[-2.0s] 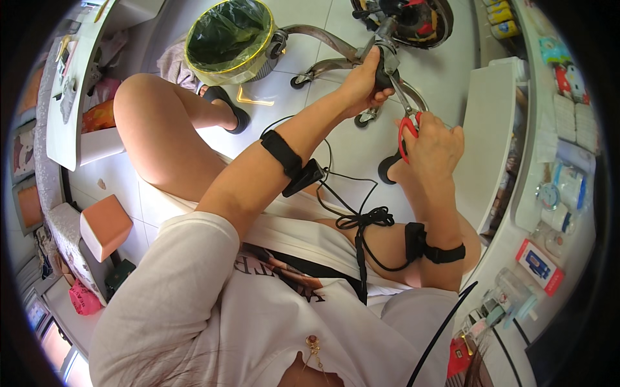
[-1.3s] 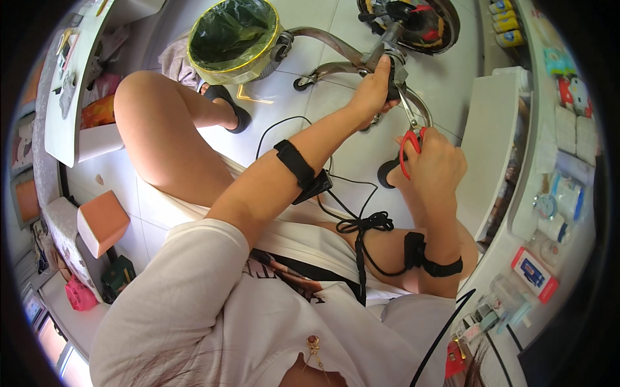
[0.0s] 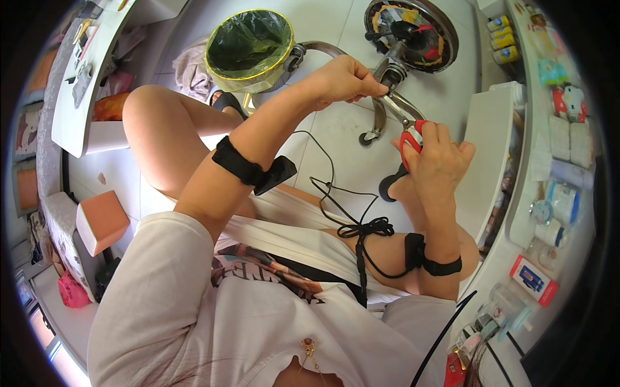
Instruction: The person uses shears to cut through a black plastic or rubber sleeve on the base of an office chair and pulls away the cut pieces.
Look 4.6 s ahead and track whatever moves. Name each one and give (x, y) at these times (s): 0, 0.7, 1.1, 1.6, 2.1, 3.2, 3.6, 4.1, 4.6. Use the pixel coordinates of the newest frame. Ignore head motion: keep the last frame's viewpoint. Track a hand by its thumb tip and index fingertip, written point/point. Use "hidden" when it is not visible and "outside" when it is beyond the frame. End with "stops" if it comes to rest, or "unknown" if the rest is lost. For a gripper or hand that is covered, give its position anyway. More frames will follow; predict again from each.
red-handled scissors: (409, 128) (428, 121) (427, 113) (425, 104) (418, 96) (405, 101) (413, 95) (416, 92) (419, 97)
left hand: (388, 91)/(370, 98) (264, 37)/(256, 33) (391, 78)/(385, 93) (387, 78)/(405, 98) (377, 84)/(378, 89) (381, 80)/(379, 79) (381, 80)/(378, 79) (382, 84)/(378, 85) (390, 92)/(386, 88)
right hand: (405, 142)/(422, 132) (411, 118)/(427, 122) (408, 111)/(414, 110) (405, 101)/(409, 99) (396, 90)/(407, 91) (385, 97)/(397, 103) (387, 89)/(401, 101) (406, 81)/(401, 95) (414, 82)/(400, 95)

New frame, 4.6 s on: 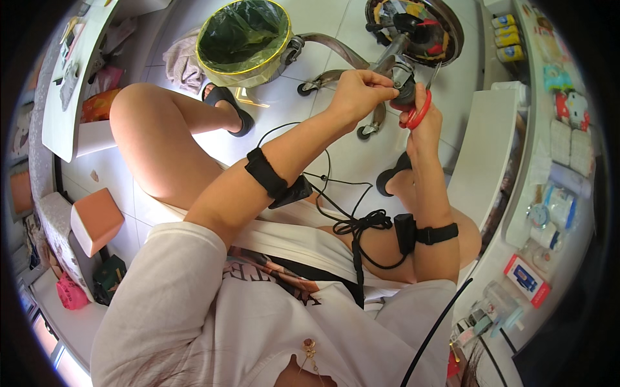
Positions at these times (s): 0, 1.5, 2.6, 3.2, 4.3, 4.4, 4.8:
red-handled scissors: (425, 99) (424, 98) (425, 135) (425, 136) (417, 139) stops
left hand: (396, 93)/(391, 88) (388, 84)/(383, 82) (402, 110)/(398, 84) (399, 109)/(398, 83) (392, 79)/(407, 88) stops
right hand: (421, 83)/(405, 95) (419, 82)/(405, 96) (414, 141)/(433, 139) (414, 141)/(433, 139) (408, 139)/(429, 149) stops

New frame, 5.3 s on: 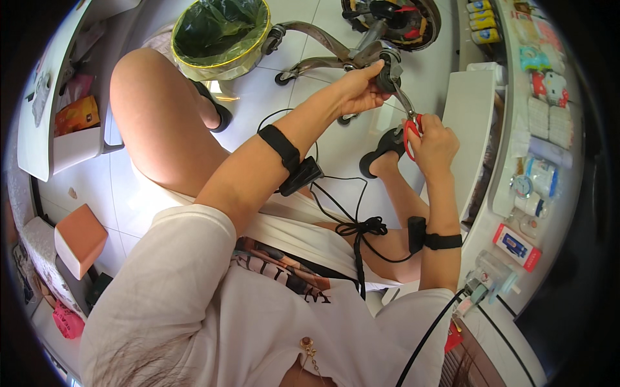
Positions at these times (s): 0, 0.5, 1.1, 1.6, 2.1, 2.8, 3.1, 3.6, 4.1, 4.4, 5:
red-handled scissors: (412, 121) (405, 125) (382, 124) (387, 127) (387, 122) (382, 116) (379, 118) (381, 122) (384, 126) stops
left hand: (381, 61)/(394, 76) (381, 63)/(393, 76) (391, 69)/(373, 75) (388, 67)/(379, 80) (389, 73)/(384, 76) (389, 78)/(377, 67) (389, 75)/(379, 70) (390, 71)/(391, 85) stops
right hand: (408, 124)/(422, 126) (403, 128)/(417, 139) (376, 118)/(388, 141) (373, 115)/(382, 144) (379, 105)/(378, 135) (379, 90)/(370, 117) (372, 98)/(369, 125) (373, 110)/(372, 142) (374, 116)/(380, 142) stops

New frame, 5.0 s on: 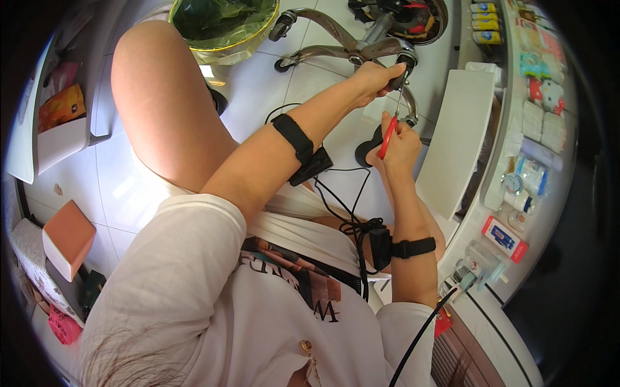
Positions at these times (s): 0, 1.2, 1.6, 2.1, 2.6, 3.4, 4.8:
red-handled scissors: (392, 124) (400, 121) (409, 94) (404, 128) (398, 126) (397, 119) (394, 122)
left hand: (405, 67)/(401, 80) (393, 57)/(398, 82) (391, 58)/(399, 78) (396, 60)/(397, 80) (399, 67)/(400, 78) stops
right hand: (384, 114)/(388, 137) (390, 116)/(403, 130) (393, 87)/(399, 109) (403, 111)/(395, 135) (399, 105)/(389, 129) (395, 93)/(389, 122) (383, 107)/(387, 135)

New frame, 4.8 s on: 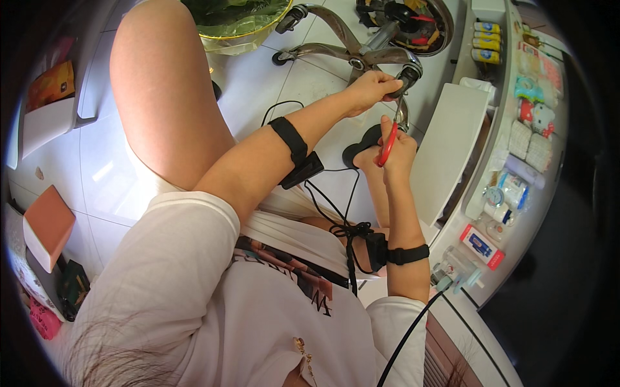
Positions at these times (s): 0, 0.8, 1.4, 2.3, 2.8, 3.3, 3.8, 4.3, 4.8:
red-handled scissors: (392, 132) (394, 135) (405, 117) (413, 134) (423, 107) (421, 105) (409, 108) stops
left hand: (403, 83)/(401, 88) (404, 79)/(403, 96) (399, 76)/(406, 93) (397, 84)/(400, 86) (400, 84)/(397, 79) (402, 93)/(406, 74) (402, 84)/(385, 72) (359, 87)/(347, 71) (392, 81)/(387, 67)
right hand: (384, 116)/(383, 143) (385, 125)/(386, 147) (398, 106)/(405, 127) (406, 123)/(400, 131) (411, 93)/(411, 94) (408, 92)/(408, 92) (400, 96)/(399, 99) stops

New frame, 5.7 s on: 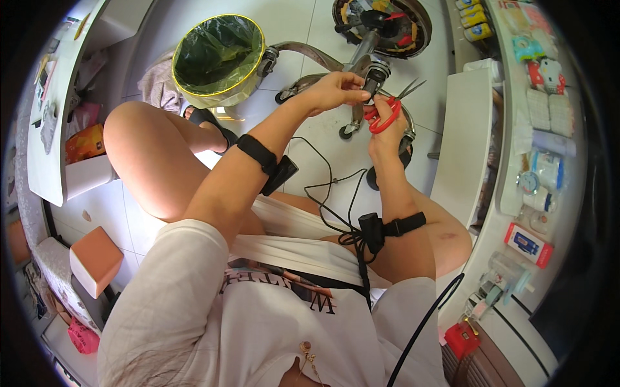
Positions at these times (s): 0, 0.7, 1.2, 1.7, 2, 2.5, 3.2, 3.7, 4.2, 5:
red-handled scissors: (392, 106) (388, 108) (427, 137) (411, 163) (417, 167) (430, 147) (403, 109) (398, 105) (398, 139) (376, 135)
left hand: (368, 94)/(365, 85) (369, 98)/(359, 66) (338, 78)/(329, 82) (318, 90)/(314, 94) (319, 93)/(316, 96) (368, 78)/(359, 97) (376, 91)/(360, 88) (374, 91)/(363, 82) (373, 94)/(368, 84) (373, 98)/(370, 80)
right hand: (376, 97)/(378, 98) (378, 96)/(375, 99) (419, 126)/(419, 129) (410, 155)/(407, 157) (416, 156)/(413, 160) (424, 135)/(423, 137) (385, 98)/(388, 101) (380, 96)/(388, 98) (397, 121)/(384, 138) (378, 115)/(364, 137)

